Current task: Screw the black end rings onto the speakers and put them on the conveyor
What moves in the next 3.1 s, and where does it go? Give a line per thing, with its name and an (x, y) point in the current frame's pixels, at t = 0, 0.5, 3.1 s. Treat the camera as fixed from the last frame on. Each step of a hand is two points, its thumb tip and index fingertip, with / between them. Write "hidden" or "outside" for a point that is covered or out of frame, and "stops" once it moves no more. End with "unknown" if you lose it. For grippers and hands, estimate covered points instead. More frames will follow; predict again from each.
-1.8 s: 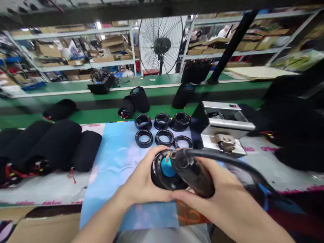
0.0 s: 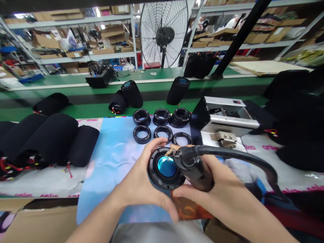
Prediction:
black corded electric screwdriver: (194, 169) (200, 174) hidden
black cylindrical speaker with blue cone: (167, 169) (167, 172) (212, 165)
black plastic end ring: (167, 168) (166, 171) (212, 164)
left hand: (189, 226)/(167, 142) (184, 216)/(166, 148) (230, 189)/(211, 144)
right hand: (172, 181)/(171, 159) (179, 183)/(180, 171) unknown

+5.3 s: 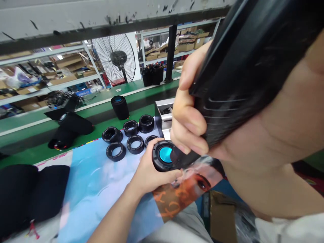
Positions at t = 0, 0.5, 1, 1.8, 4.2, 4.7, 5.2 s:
black corded electric screwdriver: hidden hidden (242, 65) (234, 67) hidden hidden (148, 96)
black cylindrical speaker with blue cone: hidden hidden hidden hidden (58, 133) (2, 130) (117, 187)
black plastic end ring: (166, 155) (164, 163) (166, 156) (168, 158) hidden hidden hidden
left hand: (184, 174)/(165, 142) (181, 169)/(170, 149) (180, 171)/(161, 138) (184, 175)/(164, 143) (50, 118)/(41, 119) (26, 126)/outside (130, 202)/(97, 173)

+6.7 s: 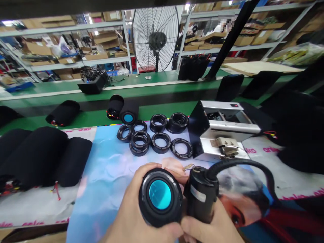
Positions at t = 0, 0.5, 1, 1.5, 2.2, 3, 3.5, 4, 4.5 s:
black corded electric screwdriver: (200, 197) (161, 135) (191, 184) (195, 174) (196, 176) hidden outside (313, 110) hidden
black cylindrical speaker with blue cone: (160, 196) (161, 194) (163, 190) (166, 192) (168, 193) (184, 194) (212, 175) (207, 173) (211, 184)
black plastic end ring: hidden hidden (165, 189) (167, 190) (168, 190) (184, 193) (212, 174) (207, 172) (212, 184)
left hand: (191, 236)/(169, 171) outside/(161, 163) (192, 238)/(161, 161) outside/(157, 149) outside/(164, 152) (205, 227)/(186, 165) (243, 207)/(202, 150) (226, 194)/(202, 151) (237, 220)/(205, 158)
right hand: (176, 223)/(167, 190) (161, 150)/(160, 133) (174, 207)/(175, 167) (175, 216)/(169, 160) (177, 212)/(171, 165) unknown

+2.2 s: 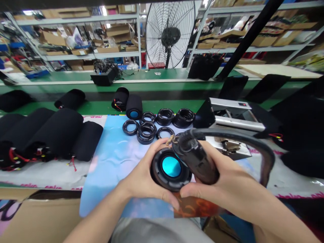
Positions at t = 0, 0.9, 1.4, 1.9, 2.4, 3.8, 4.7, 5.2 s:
black corded electric screwdriver: (197, 159) outside outside (313, 105) hidden outside hidden hidden
black cylindrical speaker with blue cone: (171, 169) (185, 171) (212, 160) (208, 159) (210, 168) (212, 166) stops
black plastic end ring: (172, 168) (185, 170) (212, 159) (208, 158) (211, 168) (213, 166) (211, 163) (212, 164)
left hand: (183, 224)/(170, 138) (201, 198)/(190, 149) (236, 185)/(206, 139) (223, 176)/(205, 141) (229, 195)/(207, 147) (235, 197)/(209, 146) (227, 189)/(208, 145) (228, 190)/(209, 150)

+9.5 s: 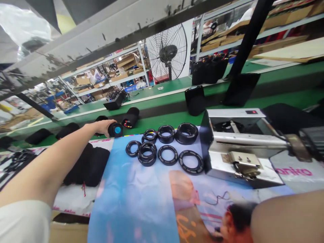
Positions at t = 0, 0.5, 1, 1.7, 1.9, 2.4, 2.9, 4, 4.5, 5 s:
black corded electric screwdriver: hidden hidden (207, 194) (197, 226) (194, 228) (195, 238) (188, 160) (197, 195) (196, 201) (184, 212)
black cylindrical speaker with blue cone: (109, 127) (102, 155) (148, 204) (148, 225) (146, 222) (146, 220) (140, 205) (143, 208) (140, 207) (144, 208)
left hand: (114, 138)/(119, 125) (112, 173)/(113, 140) (155, 228)/(161, 170) outside/(155, 189) outside/(153, 187) outside/(151, 191) outside/(158, 177) outside/(166, 165) outside/(165, 172) outside/(165, 175)

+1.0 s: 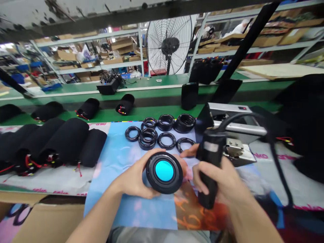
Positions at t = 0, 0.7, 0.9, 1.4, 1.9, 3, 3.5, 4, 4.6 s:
black corded electric screwdriver: (210, 165) (196, 191) (195, 192) (196, 199) (185, 145) (202, 167) (199, 172) (191, 179) (190, 167)
black cylindrical speaker with blue cone: (164, 173) (163, 195) (162, 194) (159, 196) (160, 179) (172, 172) (171, 172) (170, 174) (171, 175)
left hand: (160, 196)/(166, 150) (171, 230)/(163, 164) (166, 228)/(161, 163) (159, 212)/(157, 167) (168, 215)/(167, 154) (186, 211)/(173, 145) (187, 206)/(174, 150) (187, 206)/(173, 152) (189, 229)/(168, 144)
right hand: (189, 157)/(180, 153) (174, 211)/(170, 179) (177, 208)/(170, 180) (172, 214)/(174, 182) (185, 156)/(189, 138) (182, 185)/(184, 156) (182, 183)/(185, 165) (181, 187)/(174, 156) (180, 189)/(172, 157)

